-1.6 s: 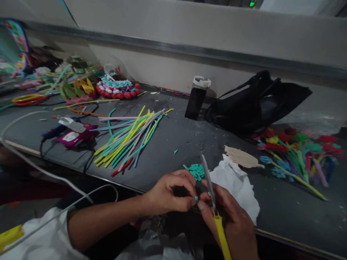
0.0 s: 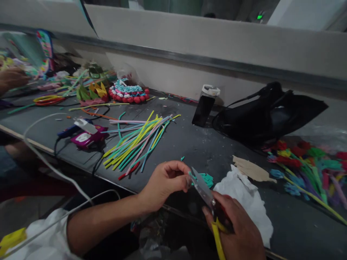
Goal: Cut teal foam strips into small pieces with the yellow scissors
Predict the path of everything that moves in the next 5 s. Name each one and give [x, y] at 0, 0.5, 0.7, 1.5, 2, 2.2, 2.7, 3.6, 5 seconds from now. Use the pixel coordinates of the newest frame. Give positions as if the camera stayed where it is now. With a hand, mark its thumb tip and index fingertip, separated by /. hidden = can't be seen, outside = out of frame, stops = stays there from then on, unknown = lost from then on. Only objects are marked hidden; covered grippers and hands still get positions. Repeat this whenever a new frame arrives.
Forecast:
yellow-handled scissors: [214, 212] [212, 212] [212, 211] [213, 212] [229, 216] [228, 218] [228, 223] [213, 212] [227, 213]
short teal strip piece: [191, 177] [189, 175] [190, 175] [191, 177] [204, 209] [206, 212] [206, 207] [189, 177] [204, 216]
left hand: [194, 179]/[189, 179] [193, 179]/[188, 178] [194, 180]/[188, 180] [195, 182]/[189, 181] [203, 213]/[204, 211] [204, 216]/[206, 214] [208, 213]/[205, 210] [190, 183]/[186, 181] [202, 218]/[205, 220]
right hand: [209, 208]/[209, 194] [208, 211]/[208, 195] [210, 213]/[209, 197] [212, 213]/[209, 198] [210, 213]/[211, 193] [209, 215]/[210, 196] [212, 213]/[215, 196] [211, 211]/[209, 195] [207, 215]/[209, 193]

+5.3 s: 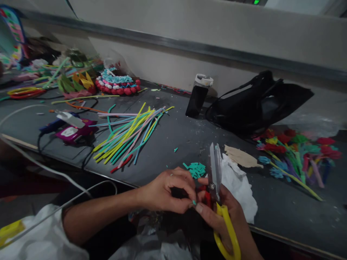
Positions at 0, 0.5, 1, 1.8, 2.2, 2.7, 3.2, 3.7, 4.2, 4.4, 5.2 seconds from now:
yellow-handled scissors: [217, 198] [220, 206] [214, 214] [203, 202] [204, 201] [204, 202] [204, 202] [202, 213] [196, 223] [195, 224] [206, 212]
short teal strip piece: [194, 203] [196, 196] [197, 194] [180, 172] [178, 170] [178, 169] [178, 168] [176, 163] [173, 152] stops
left hand: [194, 206]/[196, 208] [199, 203]/[196, 200] [201, 202]/[197, 198] [182, 177]/[180, 176] [182, 176]/[179, 175] [182, 177]/[179, 175] [183, 177]/[178, 175] [178, 167]/[174, 167] [173, 155]/[174, 157] [170, 152]/[173, 153] [183, 164]/[182, 166]
right hand: [197, 202]/[200, 183] [202, 199]/[205, 186] [207, 201]/[204, 188] [200, 202]/[201, 189] [206, 204]/[202, 188] [207, 203]/[203, 188] [205, 204]/[201, 188] [205, 211]/[196, 193] [202, 214]/[188, 203] [200, 215]/[186, 206] [200, 207]/[197, 193]

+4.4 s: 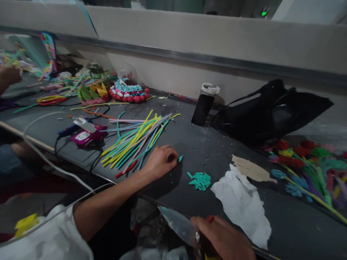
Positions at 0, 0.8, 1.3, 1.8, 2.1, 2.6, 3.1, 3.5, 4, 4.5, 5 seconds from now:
yellow-handled scissors: [199, 242] [211, 229] [224, 221] [208, 212] [206, 211] [206, 211] [207, 212] [216, 214] [225, 212] [230, 211] [224, 217]
short teal strip piece: hidden [192, 170] [203, 209] [186, 173] [184, 172] [185, 172] [184, 172] [189, 183] [201, 212] [203, 212] [198, 200]
left hand: [176, 160]/[178, 161] [187, 173]/[187, 175] [197, 220]/[198, 217] [188, 181]/[185, 178] [187, 180]/[184, 180] [187, 180]/[184, 180] [186, 180]/[183, 180] [191, 188]/[188, 187] [202, 219]/[203, 217] [203, 217]/[205, 217] [201, 203]/[196, 203]
right hand: [204, 231]/[190, 219] [205, 222]/[202, 206] [209, 210]/[213, 197] [202, 209]/[203, 195] [202, 209]/[202, 196] [203, 209]/[202, 196] [205, 210]/[203, 196] [200, 213]/[202, 202] [204, 215]/[205, 196] [206, 213]/[212, 194] [207, 212]/[210, 197]

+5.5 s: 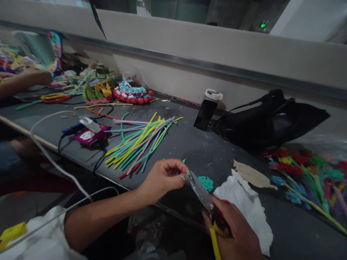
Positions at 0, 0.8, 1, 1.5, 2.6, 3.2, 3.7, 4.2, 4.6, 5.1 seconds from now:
yellow-handled scissors: [211, 212] [211, 214] [211, 214] [219, 220] [231, 222] [212, 215] [213, 216] [213, 217] [213, 218] [224, 219]
short teal strip piece: [189, 175] [189, 175] [189, 175] [196, 189] [207, 214] [190, 178] [190, 178] [190, 178] [192, 179] [202, 211]
left hand: [189, 179]/[187, 178] [191, 183]/[187, 179] [191, 183]/[187, 180] [197, 193]/[195, 192] [209, 221]/[206, 218] [190, 183]/[188, 182] [191, 185]/[189, 183] [191, 186]/[188, 184] [193, 190]/[190, 188] [202, 216]/[201, 213]
right hand: [208, 212]/[207, 196] [217, 219]/[210, 198] [217, 219]/[210, 198] [206, 218]/[206, 206] [212, 218]/[216, 202] [209, 215]/[209, 199] [216, 219]/[210, 202] [220, 223]/[211, 202] [210, 217]/[206, 205] [209, 219]/[209, 200]

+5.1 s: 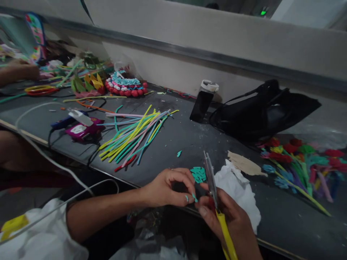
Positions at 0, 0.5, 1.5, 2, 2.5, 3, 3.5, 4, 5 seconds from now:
yellow-handled scissors: [216, 204] [223, 201] [208, 203] [208, 203] [208, 205] [208, 205] [196, 227] [198, 233] [210, 218]
short teal strip piece: [195, 198] [199, 202] [184, 170] [184, 170] [183, 170] [185, 172] [180, 159] [183, 162] [183, 162]
left hand: [194, 203]/[194, 200] [198, 207]/[199, 204] [185, 177]/[182, 175] [185, 178]/[183, 176] [184, 178]/[183, 176] [184, 177]/[182, 176] [179, 160]/[178, 161] [173, 155]/[179, 154] [187, 169]/[187, 170]
right hand: [201, 205]/[202, 189] [203, 203]/[208, 188] [207, 205]/[205, 190] [214, 209]/[208, 192] [218, 213]/[207, 191] [215, 213]/[204, 198] [202, 220]/[189, 209] [206, 224]/[192, 211] [204, 211]/[203, 198]

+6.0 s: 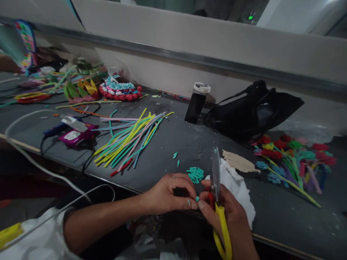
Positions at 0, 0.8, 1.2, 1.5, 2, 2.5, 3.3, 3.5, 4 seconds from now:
yellow-handled scissors: [217, 199] [214, 210] [205, 199] [201, 200] [201, 201] [202, 202] [212, 202] [215, 201] [218, 196]
short teal strip piece: [197, 199] [194, 203] [182, 170] [179, 168] [180, 168] [179, 168] [190, 192] [195, 206] [196, 200]
left hand: [198, 208]/[196, 205] [191, 219]/[194, 211] [183, 176]/[181, 172] [182, 174]/[180, 171] [183, 175]/[180, 173] [183, 175]/[180, 173] [192, 198]/[190, 194] [196, 213]/[197, 209] [197, 207]/[195, 202]
right hand: [200, 200]/[203, 185] [200, 203]/[203, 190] [200, 198]/[202, 185] [197, 201]/[198, 187] [198, 201]/[199, 189] [201, 203]/[198, 189] [197, 204]/[197, 189] [198, 205]/[199, 188] [199, 202]/[204, 185]

